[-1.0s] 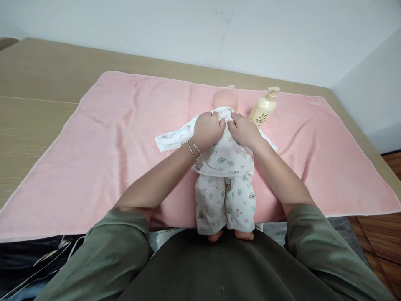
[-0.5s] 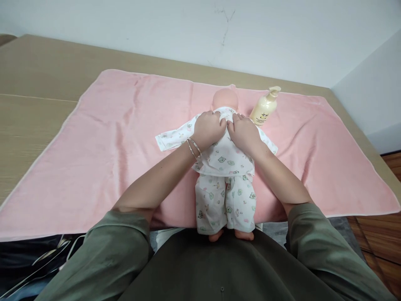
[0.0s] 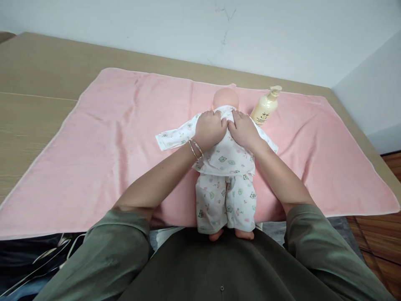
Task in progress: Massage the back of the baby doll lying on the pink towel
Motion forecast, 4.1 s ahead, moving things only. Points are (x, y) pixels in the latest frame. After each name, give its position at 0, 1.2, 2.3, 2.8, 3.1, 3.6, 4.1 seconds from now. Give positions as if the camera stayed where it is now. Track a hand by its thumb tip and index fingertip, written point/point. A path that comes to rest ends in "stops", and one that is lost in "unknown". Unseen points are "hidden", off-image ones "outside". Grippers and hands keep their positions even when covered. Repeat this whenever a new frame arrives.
right hand: (229, 120)/(229, 112) (229, 120)/(230, 111) (231, 121)/(232, 121) stops

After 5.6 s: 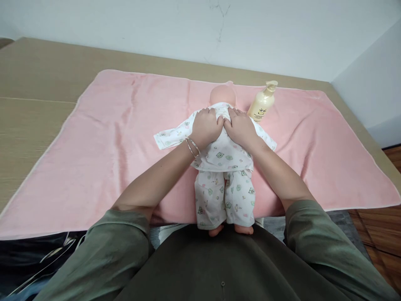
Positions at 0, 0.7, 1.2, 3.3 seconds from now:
left hand: (219, 116)/(217, 117) (219, 117)/(217, 123) (218, 114)/(217, 119) (230, 86)/(241, 96)
right hand: (226, 119)/(227, 109) (225, 120)/(230, 117) (227, 117)/(227, 105) (257, 82)/(260, 84)

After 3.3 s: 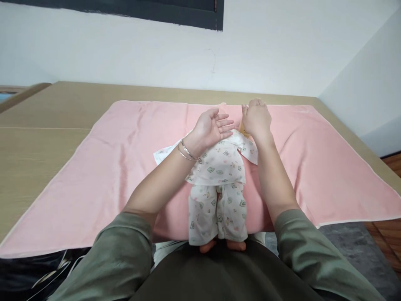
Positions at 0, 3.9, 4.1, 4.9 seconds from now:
right hand: (242, 103)/(247, 104) (161, 275)/(156, 182) (162, 277)/(162, 181) (185, 212)/(165, 177)

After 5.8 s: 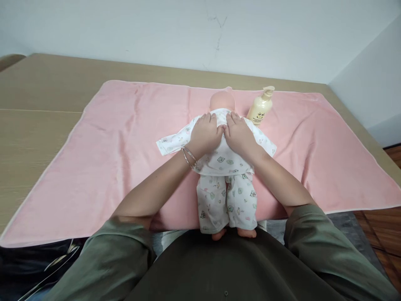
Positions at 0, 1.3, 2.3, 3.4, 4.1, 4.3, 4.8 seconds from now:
right hand: (223, 126)/(225, 115) (222, 125)/(227, 113) (220, 133)/(222, 120) (226, 124)/(227, 112) (226, 125)/(228, 114) (222, 131)/(226, 118) (227, 126)/(228, 116)

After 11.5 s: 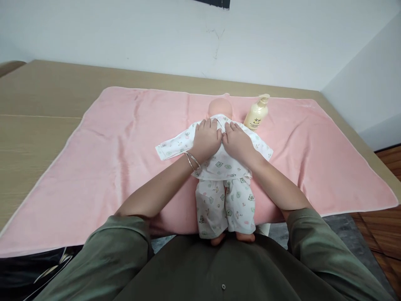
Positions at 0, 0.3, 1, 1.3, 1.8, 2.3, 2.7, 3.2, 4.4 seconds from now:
left hand: (218, 130)/(218, 123) (223, 137)/(220, 126) (221, 138)/(222, 128) (216, 129)/(215, 127) stops
right hand: (224, 134)/(224, 123) (225, 128)/(223, 123) (225, 128)/(224, 121) (226, 134)/(223, 134) (226, 132)/(224, 121) stops

